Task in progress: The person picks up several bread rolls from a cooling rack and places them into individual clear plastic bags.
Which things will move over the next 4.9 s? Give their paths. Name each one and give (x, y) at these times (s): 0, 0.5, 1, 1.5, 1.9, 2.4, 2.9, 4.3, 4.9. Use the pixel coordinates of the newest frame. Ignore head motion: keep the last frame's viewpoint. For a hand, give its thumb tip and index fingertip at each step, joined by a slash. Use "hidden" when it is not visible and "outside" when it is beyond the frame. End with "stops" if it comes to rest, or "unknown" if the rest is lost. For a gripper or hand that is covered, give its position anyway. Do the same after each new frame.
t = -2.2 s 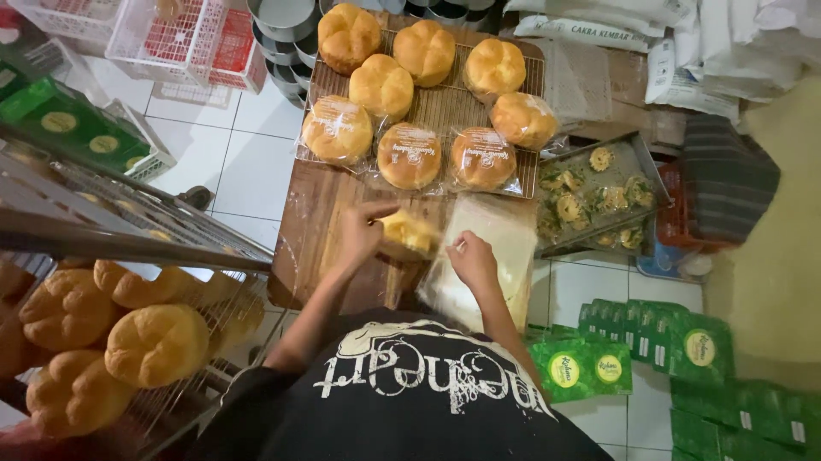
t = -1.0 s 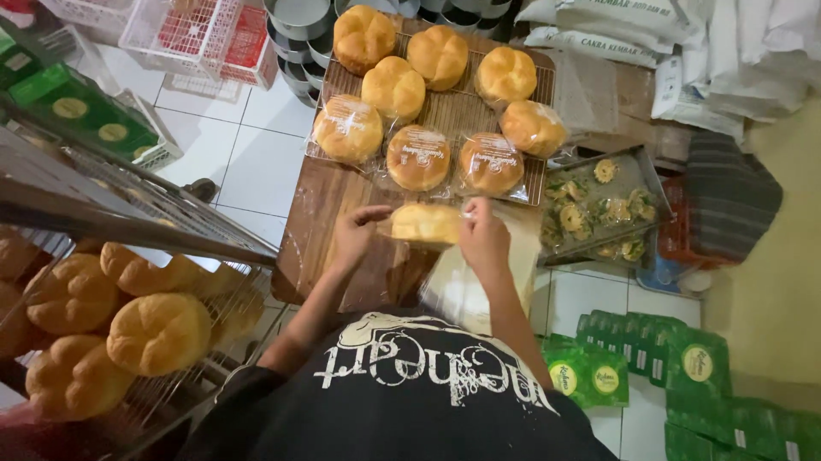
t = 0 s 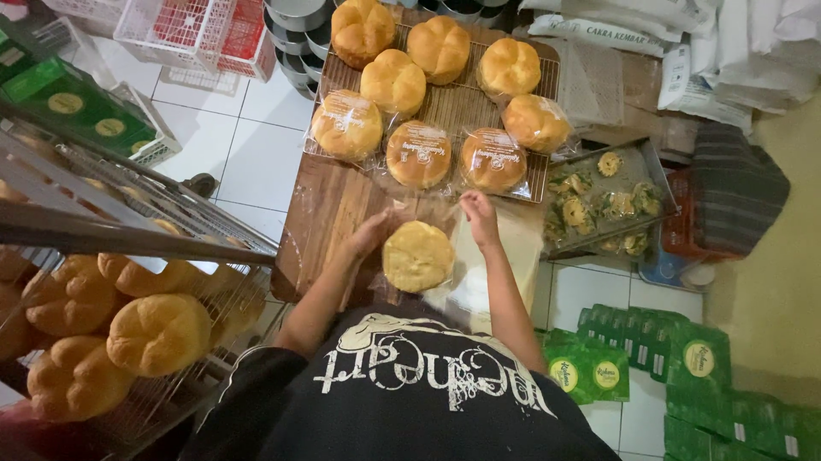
bread roll in clear plastic bag: (417, 256) (422, 258) (438, 241) (436, 260) (440, 275) (448, 261) (448, 262) (421, 246) (398, 266)
left hand: (387, 210)/(408, 206) (403, 219)/(404, 210) (406, 216)/(415, 211) (429, 233)/(447, 198) (439, 261)/(460, 219) (444, 275)/(458, 216) (448, 262)/(466, 221) (402, 229)/(409, 197) (366, 216)/(376, 208)
right hand: (461, 203)/(459, 202) (455, 235)/(450, 219) (496, 213)/(491, 215) (457, 210)/(465, 201) (555, 198)/(543, 203) (474, 222)/(479, 216) (470, 231)/(479, 226) (469, 244)/(482, 226) (443, 235)/(437, 229)

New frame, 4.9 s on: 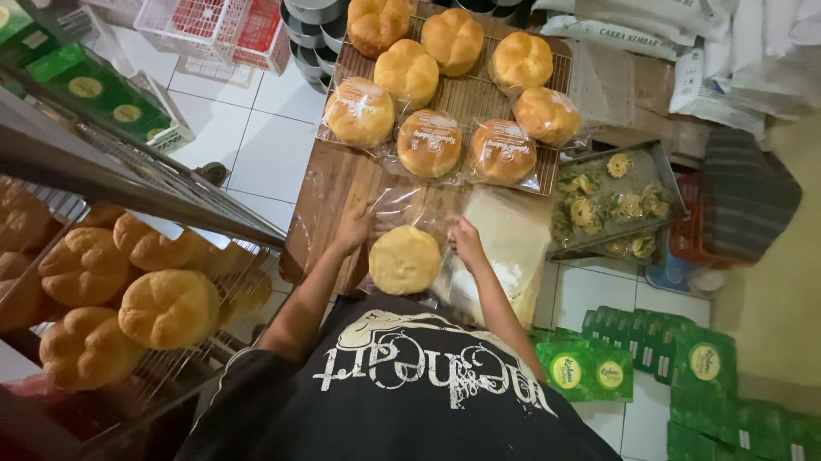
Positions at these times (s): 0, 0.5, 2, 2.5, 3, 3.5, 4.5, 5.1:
bread roll in clear plastic bag: (404, 259) (412, 256) (409, 232) (490, 77) (473, 102) stops
left hand: (374, 208)/(384, 200) (384, 213)/(392, 202) (382, 203)/(383, 191) (442, 85)/(444, 81) (456, 131)/(455, 108) (489, 230)/(496, 215) (487, 239)/(489, 234) (474, 222)/(473, 187)
right hand: (450, 228)/(444, 222) (447, 229)/(443, 217) (440, 220)/(432, 214) (541, 80)/(535, 74) (522, 136)/(525, 127) (602, 313)/(586, 315) (541, 240)/(574, 218) (540, 217)/(536, 215)

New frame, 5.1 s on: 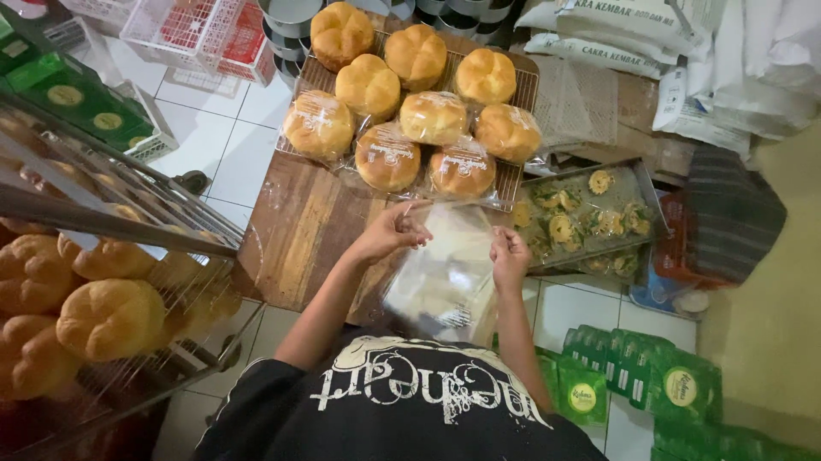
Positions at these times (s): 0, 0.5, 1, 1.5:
empty clear plastic bag: (445, 269) (385, 266) (352, 196) (289, 142)
left hand: (424, 237)/(425, 201) (392, 258)/(379, 248) (327, 189)/(319, 170) (306, 194)/(303, 173)
right hand: (497, 232)/(494, 230) (407, 245)/(412, 235) (414, 193)/(411, 195) (351, 183)/(346, 193)

